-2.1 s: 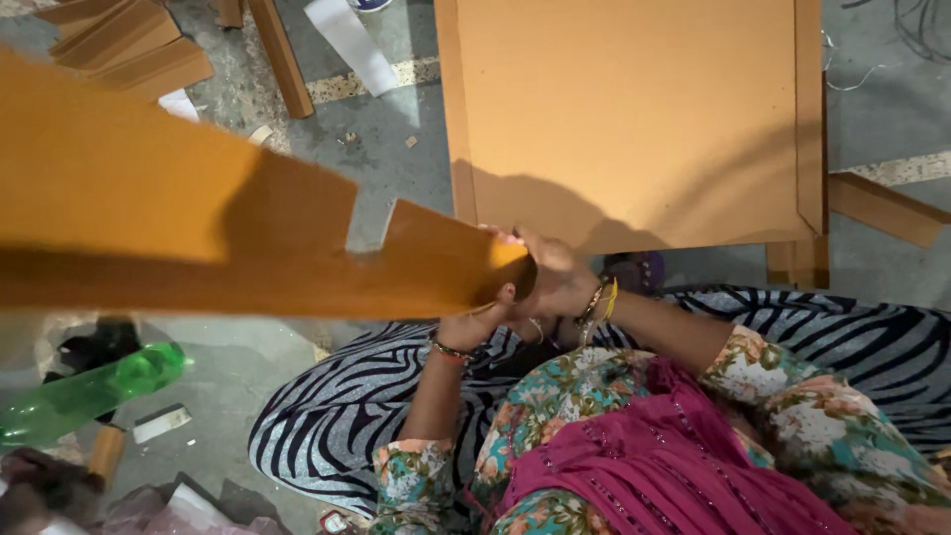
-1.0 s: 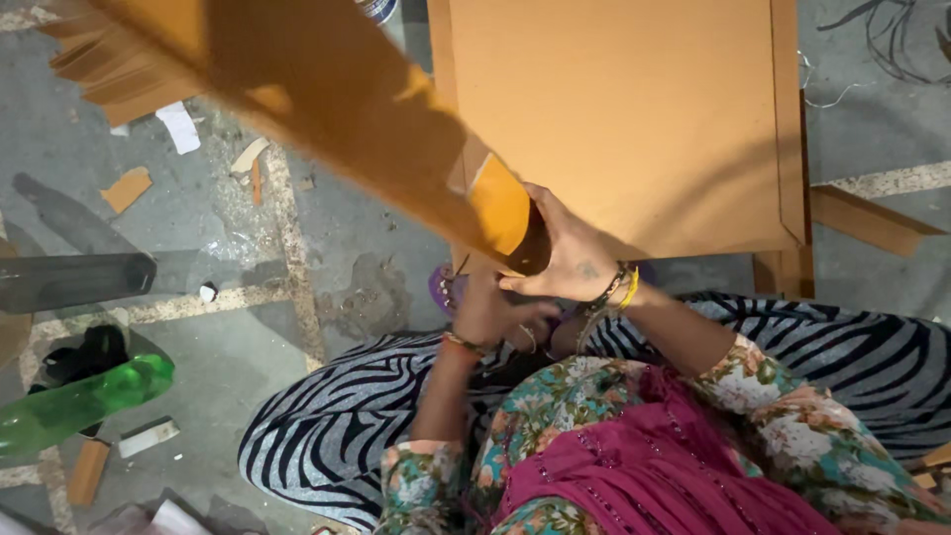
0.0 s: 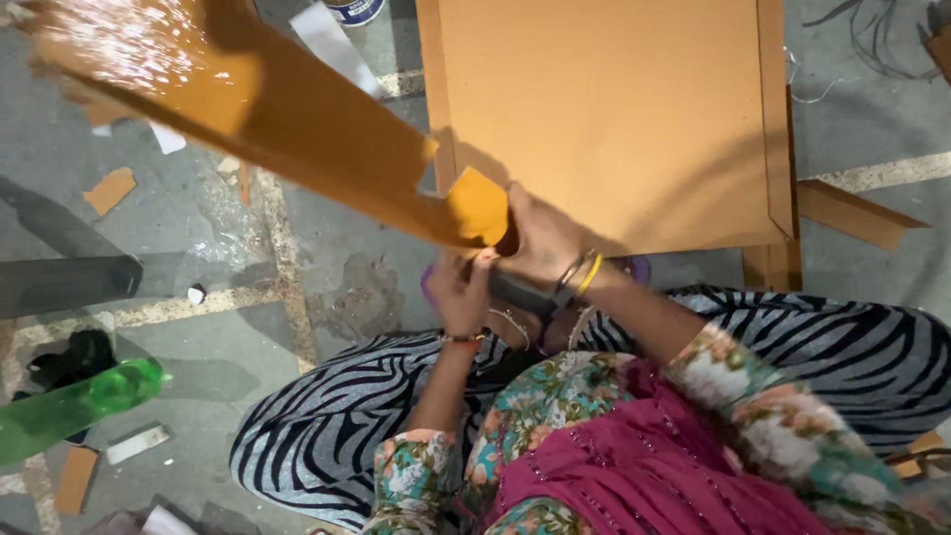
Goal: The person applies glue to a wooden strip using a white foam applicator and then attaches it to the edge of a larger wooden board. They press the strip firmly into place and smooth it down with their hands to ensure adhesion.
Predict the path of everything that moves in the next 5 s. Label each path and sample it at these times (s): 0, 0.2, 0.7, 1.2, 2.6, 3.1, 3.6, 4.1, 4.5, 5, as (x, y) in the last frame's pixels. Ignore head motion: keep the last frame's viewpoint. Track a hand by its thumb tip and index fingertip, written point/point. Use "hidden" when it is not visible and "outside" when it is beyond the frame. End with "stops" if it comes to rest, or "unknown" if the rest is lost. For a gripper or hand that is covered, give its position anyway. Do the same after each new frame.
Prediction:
long notched brown edge strip: (423, 201) (494, 189) (551, 202) (549, 204) (544, 207) (536, 221) (542, 208) (538, 195) (559, 202) (569, 205)
left hand: (489, 253)/(485, 244) (561, 253)/(552, 251) (633, 225)/(617, 149) (647, 238)/(636, 176) (543, 199)/(517, 167) (552, 204)/(534, 177) (565, 183)/(549, 170) (552, 163)/(536, 146) (561, 190)/(551, 150) (582, 197)/(583, 161)
right hand: (485, 261)/(510, 199) (568, 253)/(572, 181) (641, 195)/(635, 153) (641, 179)/(655, 162) (625, 179)/(641, 159) (617, 195)/(642, 168) (631, 196)/(646, 180) (569, 183)/(585, 155) (571, 180)/(583, 154) (586, 201)/(591, 180)

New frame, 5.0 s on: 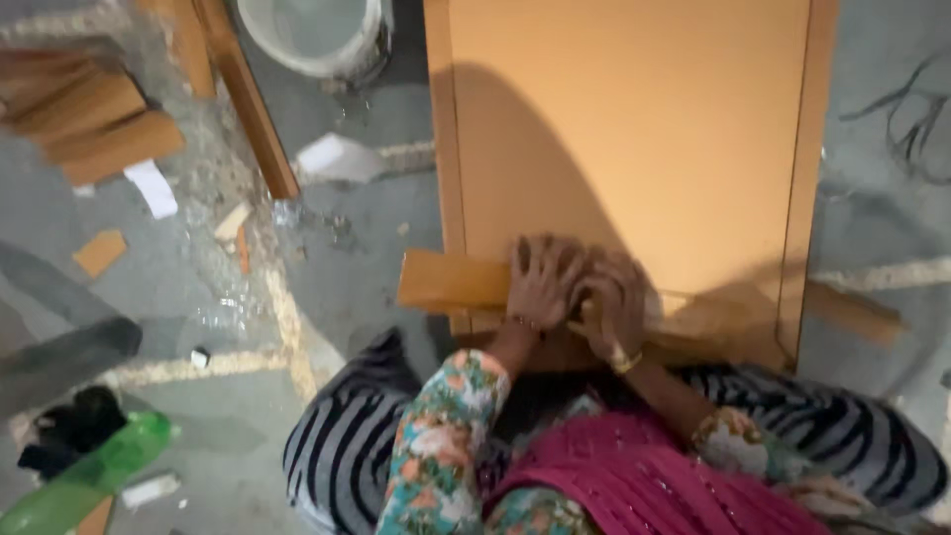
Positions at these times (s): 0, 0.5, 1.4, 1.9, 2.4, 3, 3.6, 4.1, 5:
long notched brown edge strip: (572, 297) (561, 296) (571, 277) (571, 268) (591, 269) (583, 271) (578, 264) (576, 248) (574, 272)
left hand: (585, 286)/(586, 252) (527, 255)/(519, 241) (567, 270)/(559, 237) (479, 214)/(472, 214) (542, 252)/(511, 220) (549, 252)/(531, 225) (494, 237)/(492, 230) (489, 230)/(463, 208) (483, 235)/(463, 219)
right hand: (589, 299)/(595, 277) (555, 278)/(563, 258) (566, 270)/(564, 252) (534, 259)/(549, 234) (563, 256)/(565, 241) (566, 262)/(568, 235) (547, 244)/(567, 217) (545, 231)/(563, 204) (571, 237)/(571, 218)

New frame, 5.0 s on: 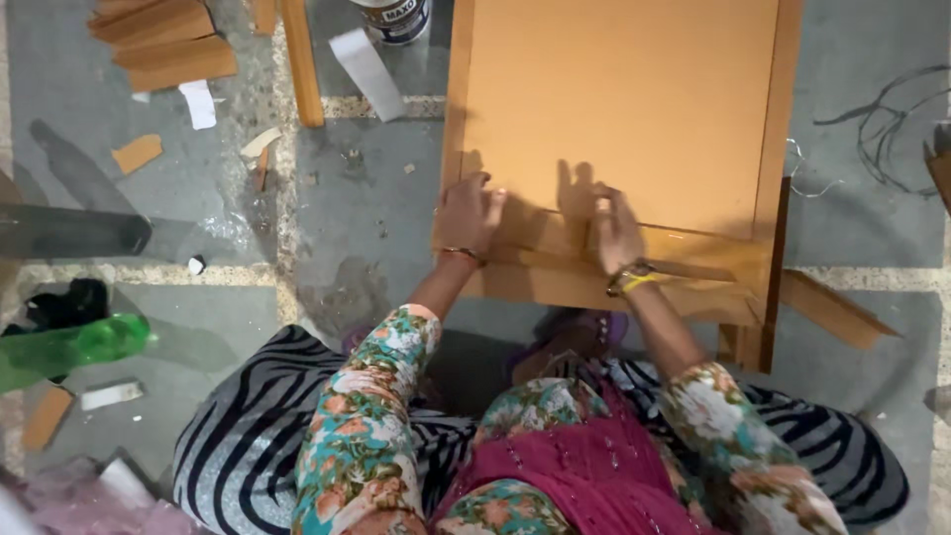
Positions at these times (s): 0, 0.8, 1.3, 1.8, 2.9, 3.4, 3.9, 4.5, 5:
long notched brown edge strip: (594, 248) (609, 234) (613, 232) (593, 248) (592, 243) stops
left hand: (509, 197)/(492, 177) (607, 215)/(605, 187) (614, 212)/(605, 197) (640, 241)/(631, 201) (600, 197)/(594, 192) (590, 225)/(577, 195) (596, 222)/(580, 190) (622, 228)/(611, 198) (618, 236)/(613, 209)
right hand: (598, 213)/(601, 193) (620, 210)/(638, 204) (635, 201)/(649, 192) (637, 235)/(658, 204) (689, 226)/(696, 214) (689, 226)/(715, 205) (696, 219)/(710, 207) (633, 226)/(651, 209) (635, 225)/(645, 206)

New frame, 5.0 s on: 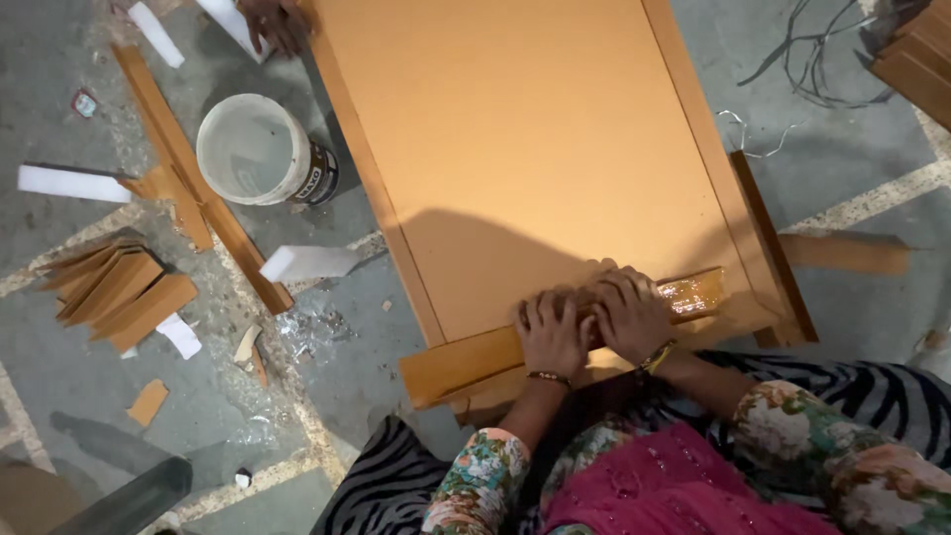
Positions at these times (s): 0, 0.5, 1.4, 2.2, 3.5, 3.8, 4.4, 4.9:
long notched brown edge strip: (568, 334) (557, 323) (548, 334) (545, 309) (608, 322) (604, 321) (611, 320) (612, 320)
left hand: (587, 319)/(570, 293) (546, 288)/(549, 280) (484, 310)/(461, 301) (505, 355)/(490, 297) (558, 326)/(553, 312) (564, 325)/(559, 320) (569, 352)/(564, 318) (571, 347)/(567, 314)
right hand: (596, 306)/(596, 284) (612, 276)/(613, 262) (672, 258)/(679, 250) (617, 329)/(588, 257) (666, 326)/(651, 294) (662, 323)/(651, 292) stops

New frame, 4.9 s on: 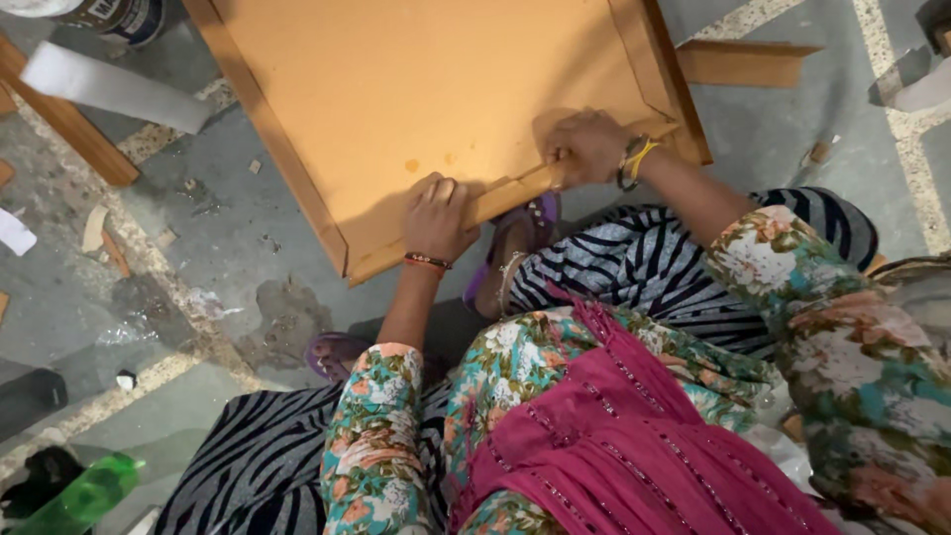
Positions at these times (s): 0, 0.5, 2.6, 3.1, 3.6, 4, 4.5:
long notched brown edge strip: (513, 193) (511, 198) (491, 172) (479, 166) (478, 170) (469, 174) (499, 189)
large tan rectangular board: (438, 74) (438, 74) (438, 74) (408, 129) (404, 117) (407, 122) (455, 113)
left hand: (474, 228)/(465, 191) (491, 233)/(460, 194) (423, 234)/(409, 177) (375, 242)/(378, 201) (374, 238)/(383, 204) (331, 206)/(319, 197) (272, 260)/(286, 255)
right hand: (558, 193)/(556, 162) (562, 192)/(558, 164) (541, 172)/(511, 129) (603, 138)/(591, 105) (622, 241)/(609, 222) (614, 258)/(603, 244) (528, 245)/(521, 237)

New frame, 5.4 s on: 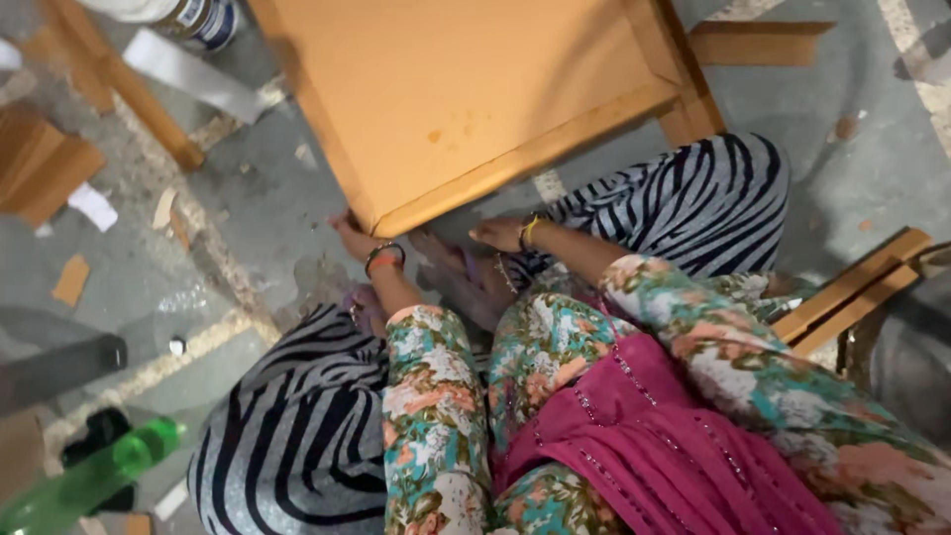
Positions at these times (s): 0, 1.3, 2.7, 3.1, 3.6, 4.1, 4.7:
long notched brown edge strip: (528, 158) (535, 164) (545, 171) (538, 161) (544, 185) (545, 181) (520, 172)
large tan rectangular board: (468, 71) (482, 91) outside stops
left hand: (327, 217)/(354, 199) (327, 229)/(346, 206) (523, 186)/(496, 123) (520, 192)/(495, 127) (540, 194)/(512, 125) (538, 189)/(513, 130) (468, 222)/(457, 156)
right hand: (472, 236)/(477, 232) (656, 45)/(663, 55) (557, 176)/(544, 99) (552, 166)/(531, 94) (541, 189)/(523, 110) (538, 190)/(518, 121) (572, 167)/(532, 129)

